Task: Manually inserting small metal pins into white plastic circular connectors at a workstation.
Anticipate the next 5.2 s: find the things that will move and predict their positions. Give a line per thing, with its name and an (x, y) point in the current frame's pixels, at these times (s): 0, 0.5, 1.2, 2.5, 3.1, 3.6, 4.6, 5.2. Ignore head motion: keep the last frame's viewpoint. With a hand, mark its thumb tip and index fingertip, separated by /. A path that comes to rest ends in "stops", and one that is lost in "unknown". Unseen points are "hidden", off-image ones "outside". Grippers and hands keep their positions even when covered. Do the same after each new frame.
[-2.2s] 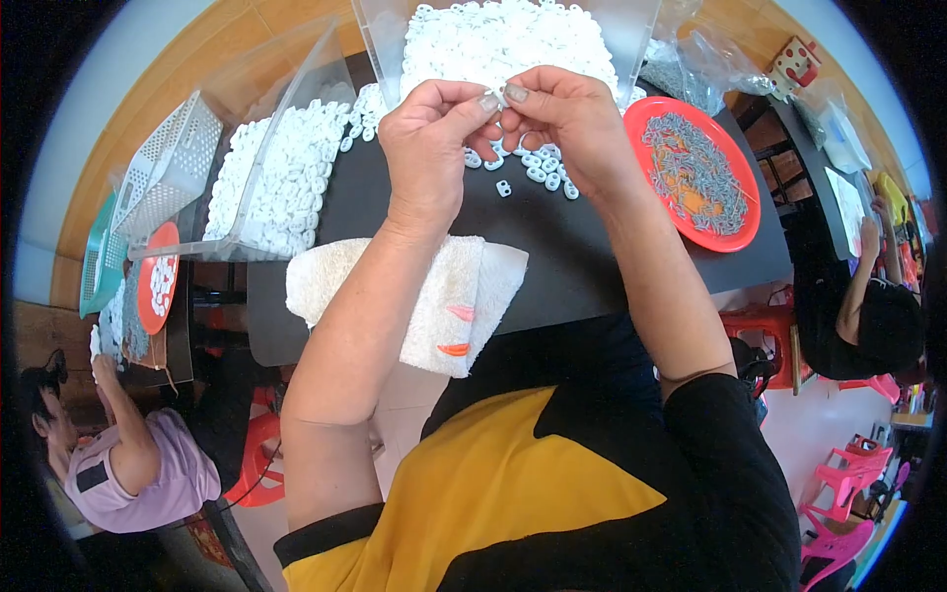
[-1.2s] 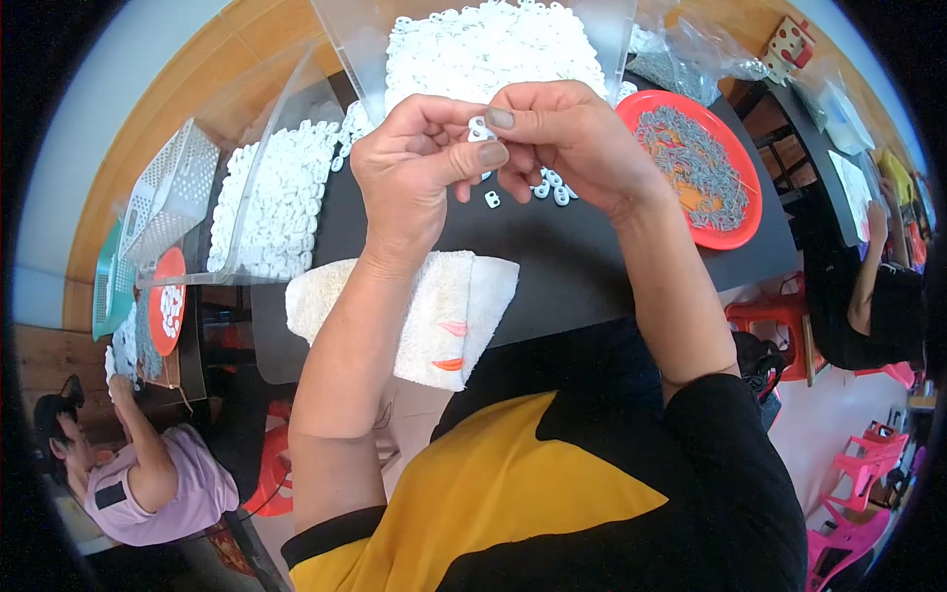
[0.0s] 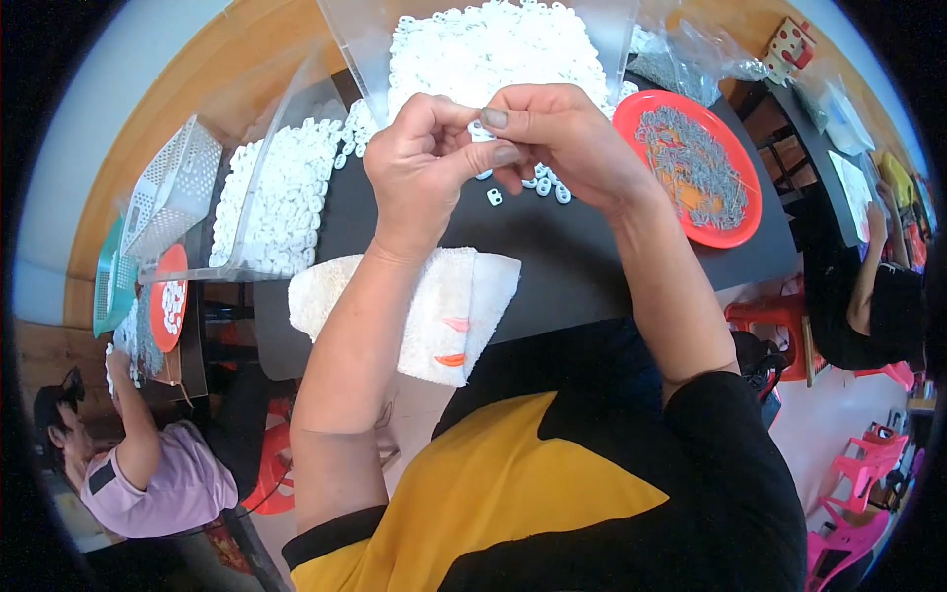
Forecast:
white plastic connector: (479, 132) (470, 135) (487, 113) (485, 110) (477, 122) (479, 122) hidden hidden
folded white towel: (414, 312) (414, 312) (414, 312) (414, 312) (414, 312) (414, 312) (392, 303) (392, 296)
left hand: (506, 139)/(476, 129) (503, 143)/(472, 138) (493, 129)/(484, 105) (488, 124)/(480, 98) (488, 131)/(477, 115) (498, 130)/(477, 114) (260, 427)/(268, 407) (391, 262)/(394, 258)
right hand: (491, 112)/(495, 146) (486, 117)/(488, 149) (500, 99)/(502, 126) (506, 95)/(498, 118) (497, 102)/(489, 128) (497, 104)/(492, 126) (430, 270)/(419, 252) (437, 265)/(426, 248)

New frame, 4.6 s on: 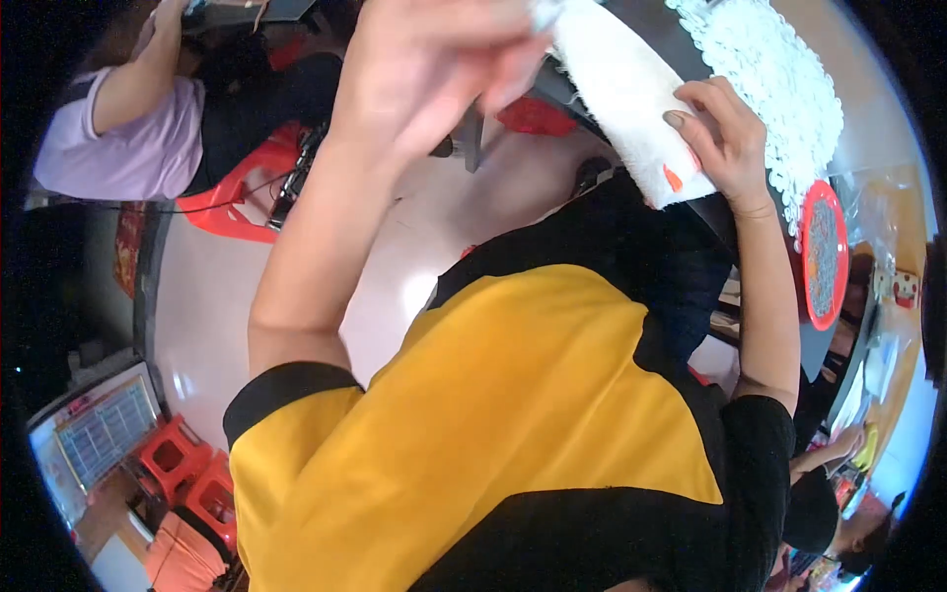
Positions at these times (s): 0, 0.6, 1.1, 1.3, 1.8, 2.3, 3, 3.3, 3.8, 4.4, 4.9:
white plastic connector: (739, 133) (739, 133) (739, 133) (739, 133) (739, 133) (739, 133) (739, 133) (739, 133) (734, 132) (775, 115) (794, 129)
folded white towel: (636, 101) (624, 97) (622, 93) (634, 94) (653, 96) (648, 110) (638, 103) (652, 120) stops
left hand: (523, 13)/(545, 15) (537, 89)/(542, 89) (602, 162)/(610, 167) (641, 177)/(648, 182) (705, 242)/(709, 247) (723, 307)/(728, 309) (588, 200)/(597, 192) (493, 227)/(495, 221) (721, 85)/(711, 83) (774, 108)/(765, 113) (794, 127)/(785, 132)
right hand: (678, 116)/(685, 99) (685, 120)/(693, 103) (674, 121)/(685, 101) (666, 131)/(683, 107) (662, 135)/(691, 128) (657, 130)/(693, 136) (649, 131)/(681, 126) (757, 164)/(765, 160) (735, 138)/(737, 130) (774, 123)/(770, 121) (791, 126)/(784, 124)

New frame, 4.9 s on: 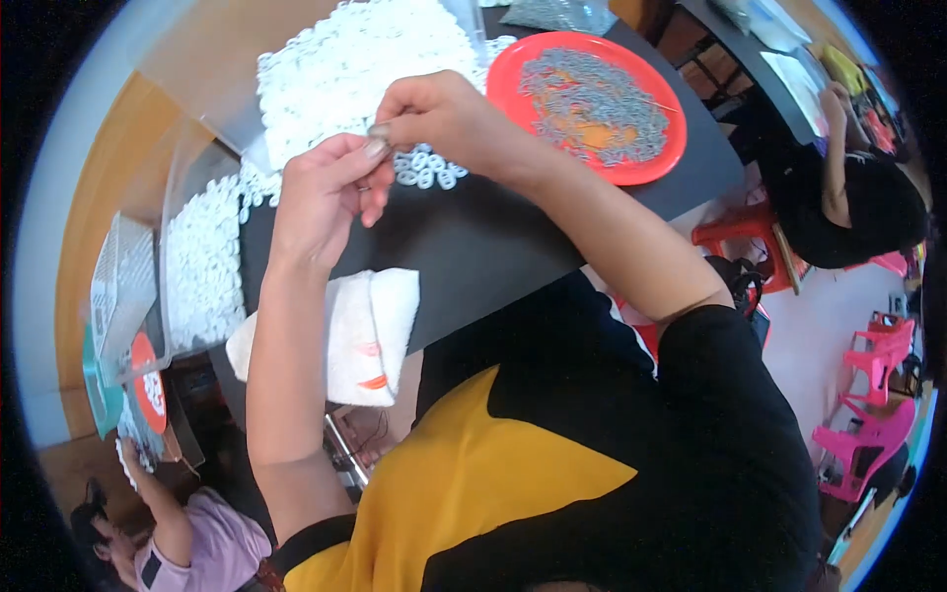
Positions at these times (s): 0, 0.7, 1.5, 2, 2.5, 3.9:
white plastic connector: (379, 142) (395, 167) (403, 167) (404, 169) hidden (407, 173)
small metal pins: hidden hidden hidden hidden (576, 90) (606, 72)
left hand: (375, 141)/(384, 154) (385, 159)/(394, 165) (395, 164)/(400, 166) (400, 164)/(402, 171) unknown
right hand: (382, 133)/(383, 136) (588, 97)/(584, 87) (604, 93)/(600, 84) (591, 89)/(586, 83) (588, 98)/(590, 92) (616, 74)/(609, 70)

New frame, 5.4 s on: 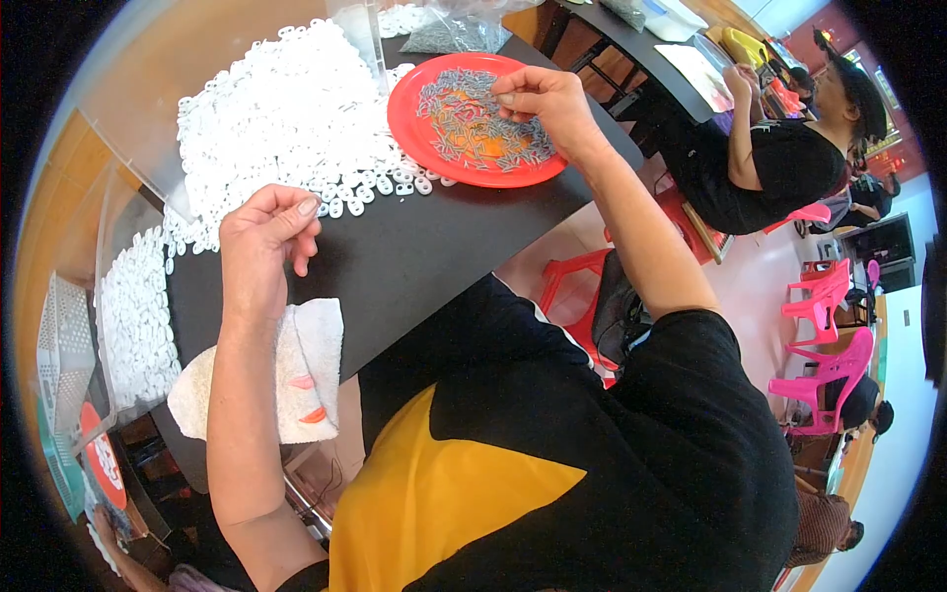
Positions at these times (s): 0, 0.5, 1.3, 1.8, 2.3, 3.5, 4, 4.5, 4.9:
small metal pins: (497, 96) (502, 96) (512, 129) hidden hidden (507, 137) (507, 115) (515, 103) (515, 101)
right hand: (504, 99)/(495, 93) (510, 99)/(498, 91) (524, 127)/(520, 114) (520, 131)/(518, 127) (528, 126)/(525, 119) (523, 134)/(515, 128) (514, 121)/(514, 114) (519, 102)/(512, 98) (520, 99)/(514, 97)

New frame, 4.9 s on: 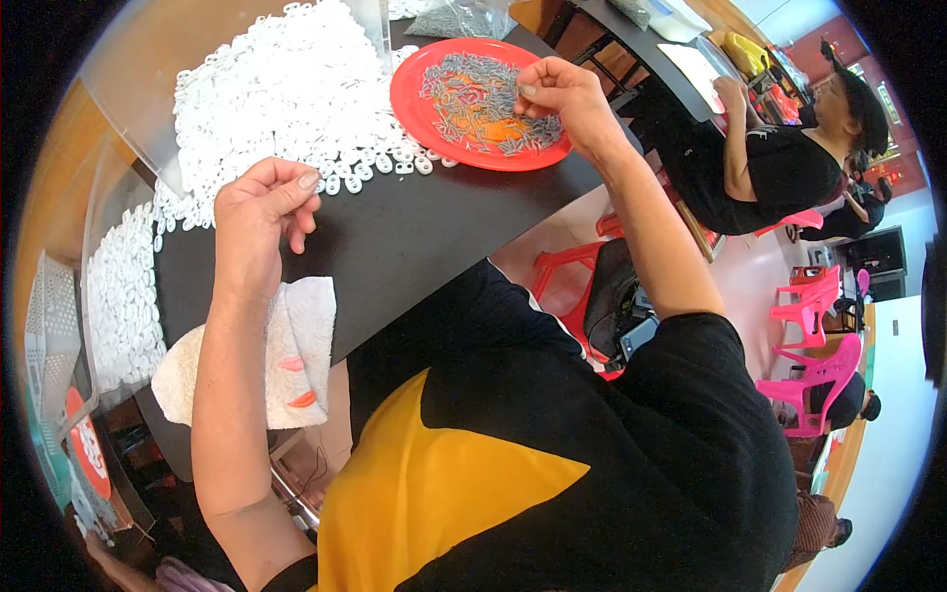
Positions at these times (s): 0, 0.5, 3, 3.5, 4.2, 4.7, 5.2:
white plastic connector: (317, 179) (315, 180) (317, 178) (317, 178) (317, 177) (315, 176) (280, 152)
small metal pins: (519, 87) (522, 79) (503, 121) (498, 121) (495, 111) (492, 103) (299, 166)
right hand: (525, 86)/(518, 83) (531, 77)/(524, 78) (517, 121)/(508, 110) (509, 119)/(501, 115) (492, 122)/(489, 111) (496, 108)/(496, 99) (313, 156)/(312, 152)

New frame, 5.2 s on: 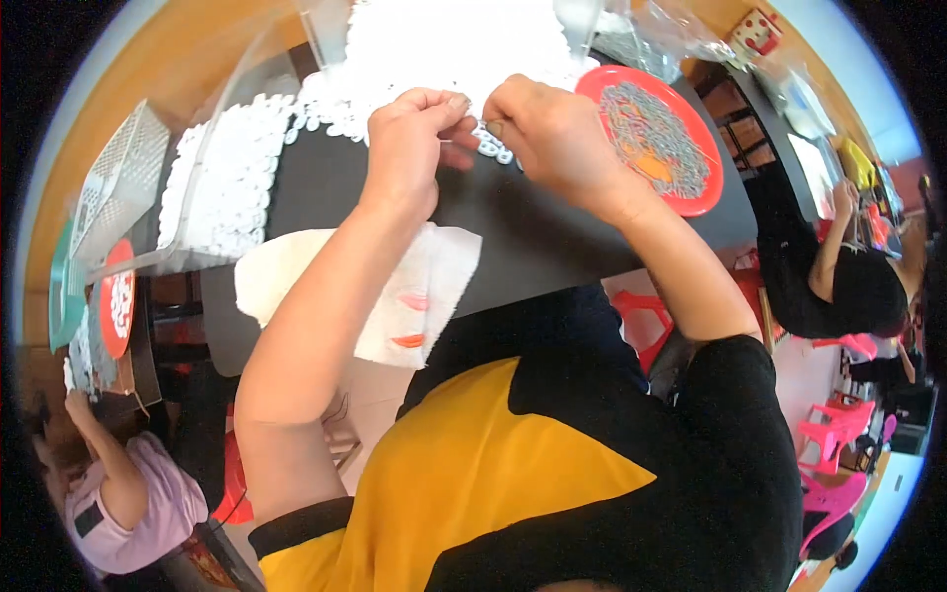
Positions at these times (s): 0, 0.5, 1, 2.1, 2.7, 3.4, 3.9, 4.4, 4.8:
white plastic connector: (468, 102) (407, 70) (422, 78) (436, 89) (446, 86) (445, 88) (437, 88) (440, 93) (433, 100)
small metal pins: (484, 123) (396, 133) (413, 120) (440, 94) (462, 71) (453, 82) (446, 84) (446, 85) (437, 90)
left hand: (461, 97)/(467, 103) (394, 66)/(431, 68) (409, 75)/(419, 76) (431, 87)/(437, 89) (437, 84)/(446, 86) (439, 87)/(445, 89) (433, 88)/(436, 88) (438, 90)/(440, 91) (430, 95)/(435, 97)
right hand: (500, 120)/(501, 116) (424, 132)/(407, 125) (429, 113)/(428, 110) (452, 93)/(456, 87) (468, 71)/(465, 74) (464, 80)/(463, 84) (455, 82)/(448, 85) (452, 81)/(447, 84) (447, 87)/(440, 87)

